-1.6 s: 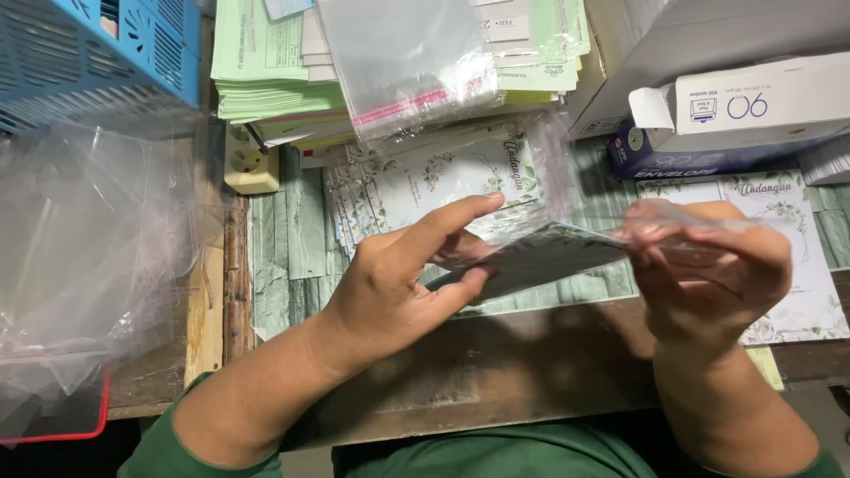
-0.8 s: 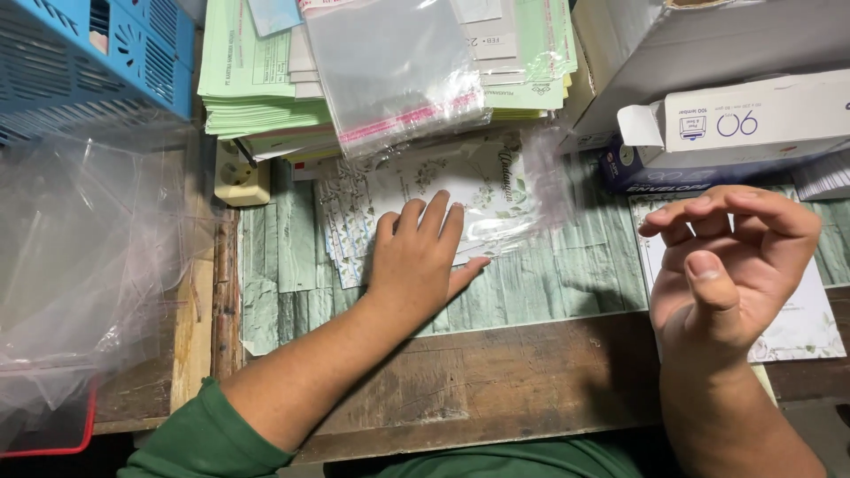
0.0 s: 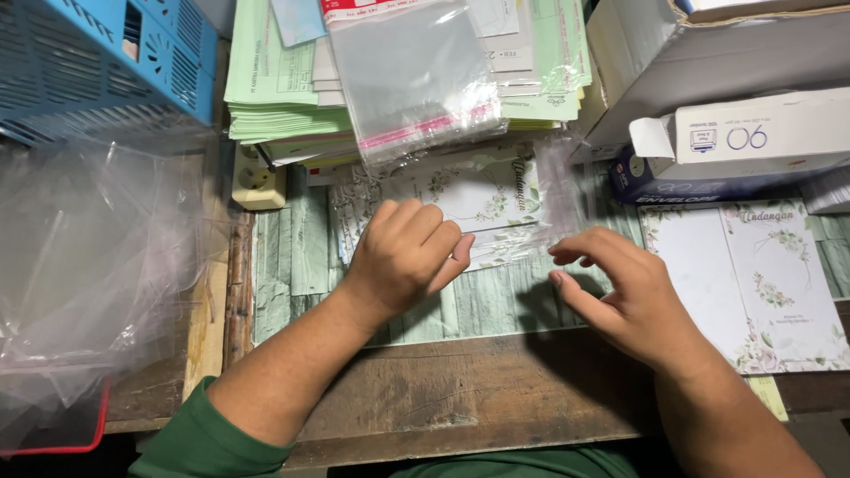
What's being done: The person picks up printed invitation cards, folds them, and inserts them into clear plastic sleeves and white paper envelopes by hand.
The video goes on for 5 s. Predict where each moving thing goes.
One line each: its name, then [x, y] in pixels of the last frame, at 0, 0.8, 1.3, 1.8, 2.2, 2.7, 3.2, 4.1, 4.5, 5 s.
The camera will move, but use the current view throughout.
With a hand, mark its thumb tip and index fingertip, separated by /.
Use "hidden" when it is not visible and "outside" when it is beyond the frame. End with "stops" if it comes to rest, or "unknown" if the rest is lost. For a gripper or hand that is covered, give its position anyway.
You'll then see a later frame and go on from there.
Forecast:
floral invitation card: [744, 285] [744, 285] [752, 304] [813, 278] [599, 337] [570, 354] [524, 349] [525, 365] [528, 365] [521, 362]
left hand: [466, 235]/[445, 243] [489, 277]/[465, 291] [484, 279]/[464, 292] [499, 284]/[467, 301] [512, 319]/[486, 303] [504, 347]/[521, 314] [477, 272]/[505, 231] [518, 363]/[559, 302] [521, 366]/[556, 280] [521, 363]/[552, 278]
right hand: [553, 271]/[551, 254] [751, 399]/[721, 352] [785, 386]/[775, 363] outside [625, 402]/[647, 370] [692, 454]/[641, 384] [542, 407]/[536, 364] outside/[559, 436] [550, 362]/[552, 314] [572, 448]/[547, 395]

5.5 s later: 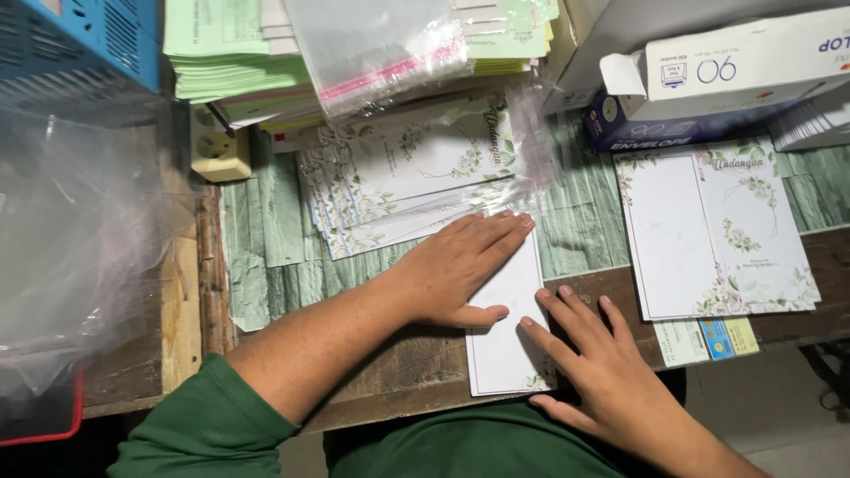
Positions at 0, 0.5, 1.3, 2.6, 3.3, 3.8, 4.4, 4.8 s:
floral invitation card: [509, 312] [528, 327] [493, 220] [476, 189] [476, 189] [479, 199] [584, 128] [673, 118]
clear plastic sleeve: [379, 46] [379, 46] [359, 8] [460, 190] [513, 231] [482, 232] [466, 218] [477, 227]
left hand: [507, 312]/[532, 227] [413, 143]/[411, 128] [383, 99]/[376, 64] [509, 249]/[502, 259] [508, 273]/[511, 244] [492, 242]/[491, 215] [459, 197]/[477, 197] [474, 225]/[481, 221]
right hand: [536, 398]/[522, 322] [594, 392]/[574, 358] [526, 285]/[526, 267] [553, 234]/[583, 162] [675, 231]/[576, 192] [525, 255]/[543, 191] [633, 189]/[640, 176] [661, 215]/[660, 157]

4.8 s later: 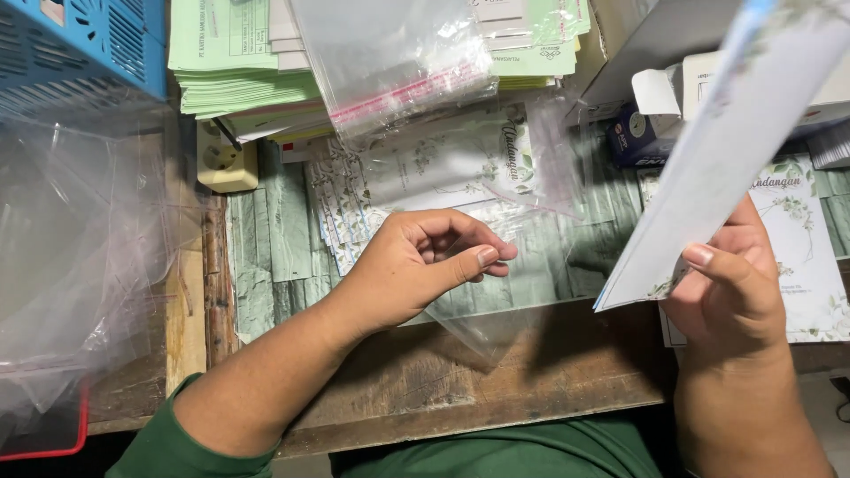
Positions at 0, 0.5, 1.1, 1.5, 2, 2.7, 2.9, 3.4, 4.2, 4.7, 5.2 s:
floral invitation card: [717, 153] [714, 207] [689, 202] [673, 223] [663, 219] [608, 224] [602, 229] [533, 282] [501, 312] [534, 293] [531, 239]
clear plastic sleeve: [498, 272] [524, 296] [524, 305] [512, 310] [500, 310] [492, 314] [491, 317] [517, 295] [503, 311] [536, 289] [558, 240]
left hand: [492, 258]/[499, 252] [518, 298]/[524, 297] [508, 274]/[524, 263] [502, 271]/[506, 261] [495, 263]/[507, 243] [503, 292]/[507, 243] [496, 297]/[506, 266] [510, 278]/[513, 240] [503, 293]/[508, 274] [494, 307]/[502, 286] [514, 297]/[529, 273]
right hand: [693, 248]/[694, 183] [624, 252]/[655, 276] [602, 267]/[602, 217] [585, 281]/[572, 248] [583, 284]/[574, 255] [657, 218]/[732, 165] [648, 221]/[716, 172] [612, 280]/[628, 225] [573, 309]/[561, 268] [651, 255]/[741, 147] [555, 301]/[543, 253]

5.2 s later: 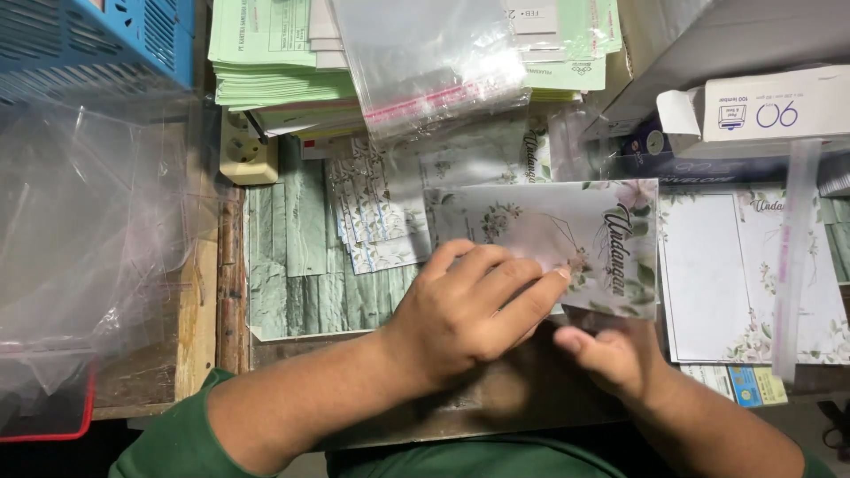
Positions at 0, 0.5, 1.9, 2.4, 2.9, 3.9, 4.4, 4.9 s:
floral invitation card: [551, 246] [627, 221] [463, 176] [465, 230] [465, 230] [473, 250] [469, 246] [466, 251]
clear plastic sleeve: [578, 248] [640, 214] [479, 174] [478, 229] [478, 229] [482, 247] [478, 241] [474, 245]
clear plastic sleeve: hidden hidden [437, 390] [462, 339] [496, 313] [459, 339] [467, 339] [485, 334]
stack of sleeved invitations: [412, 186] [412, 186] [412, 186] [412, 186] [412, 186] [463, 212] [462, 219] [456, 225]
left hand: [537, 300]/[553, 277] [429, 193]/[397, 189] [436, 372]/[427, 362] [457, 315]/[441, 314] [485, 294]/[482, 287] [474, 229]/[435, 146] [473, 224]/[427, 164] [455, 228]/[417, 171]
right hand: [567, 309]/[555, 262] [663, 237]/[685, 201] [532, 211]/[517, 234] [517, 273]/[512, 266] [530, 276]/[519, 216] [516, 317]/[501, 264] [510, 314]/[499, 267] [507, 310]/[497, 259]

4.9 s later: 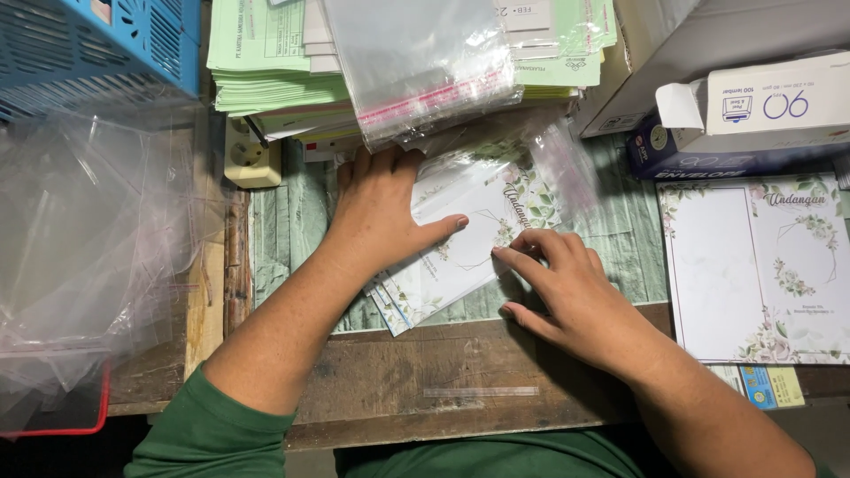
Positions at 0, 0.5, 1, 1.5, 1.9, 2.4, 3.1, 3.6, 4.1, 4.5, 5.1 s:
floral invitation card: [465, 250] [466, 253] [462, 255] [459, 256] [461, 265] [464, 284] [468, 294] [470, 304] [452, 321] [453, 274] [445, 233]
clear plastic sleeve: [474, 243] [475, 245] [471, 246] [468, 246] [470, 253] [472, 270] [478, 278] [480, 288] [460, 297] [451, 247] [448, 213]
clear plastic sleeve: [485, 332] [490, 333] [490, 336] [485, 336] [489, 339] [491, 354] [568, 374] [625, 346] [624, 394] [624, 394] hidden
stack of sleeved invitations: [452, 223] [450, 227] [448, 231] [443, 234] [439, 242] [437, 258] [448, 264] [455, 266] [436, 278] [433, 230] [441, 194]
left hand: [454, 226]/[417, 170] [456, 233]/[412, 171] [458, 222]/[403, 177] [465, 214]/[396, 160] [466, 202]/[389, 199] [448, 230]/[405, 201] [479, 217]/[438, 195] [479, 252]/[472, 218] [430, 282]/[407, 207] [400, 268]/[335, 294] [437, 239]/[396, 193]
right hand: [508, 309]/[498, 257] [509, 308]/[500, 257] [508, 308]/[499, 258] [508, 309]/[498, 257] [507, 311]/[498, 257] [510, 320]/[492, 260] [511, 323]/[506, 282] [614, 285]/[594, 264] [633, 238]/[647, 177] [528, 280]/[530, 184] [488, 218]/[511, 157]

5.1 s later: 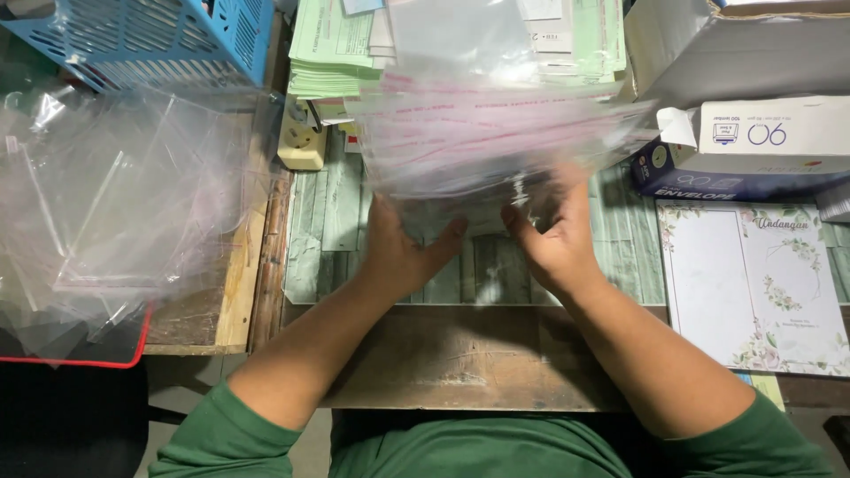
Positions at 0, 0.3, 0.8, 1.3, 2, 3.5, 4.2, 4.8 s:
floral invitation card: [471, 206] [468, 204] [466, 207] [462, 208] [469, 197] [389, 236] [398, 205] [392, 204]
clear plastic sleeve: [474, 193] [471, 190] [468, 191] [465, 192] [469, 181] [409, 236] [414, 204] [410, 202]
clear plastic sleeve: hidden hidden hidden hidden hidden [538, 348] [610, 338] [640, 354]
stack of sleeved invitations: [471, 173] [471, 170] [468, 167] [465, 168] [466, 168] [400, 219] [399, 192] [397, 195]
left hand: [464, 210]/[434, 169] [472, 200]/[445, 158] [470, 215]/[409, 137] [449, 210]/[409, 154] [435, 203]/[405, 148] [391, 208]/[381, 186] [389, 183]/[379, 183] [574, 373]/[614, 304]
right hand: [507, 203]/[531, 152] [500, 199]/[521, 150] [490, 207]/[517, 150] [496, 209]/[508, 169] [501, 197]/[506, 172] [492, 356]/[503, 346] [555, 380]/[592, 365] [735, 348]/[731, 341]

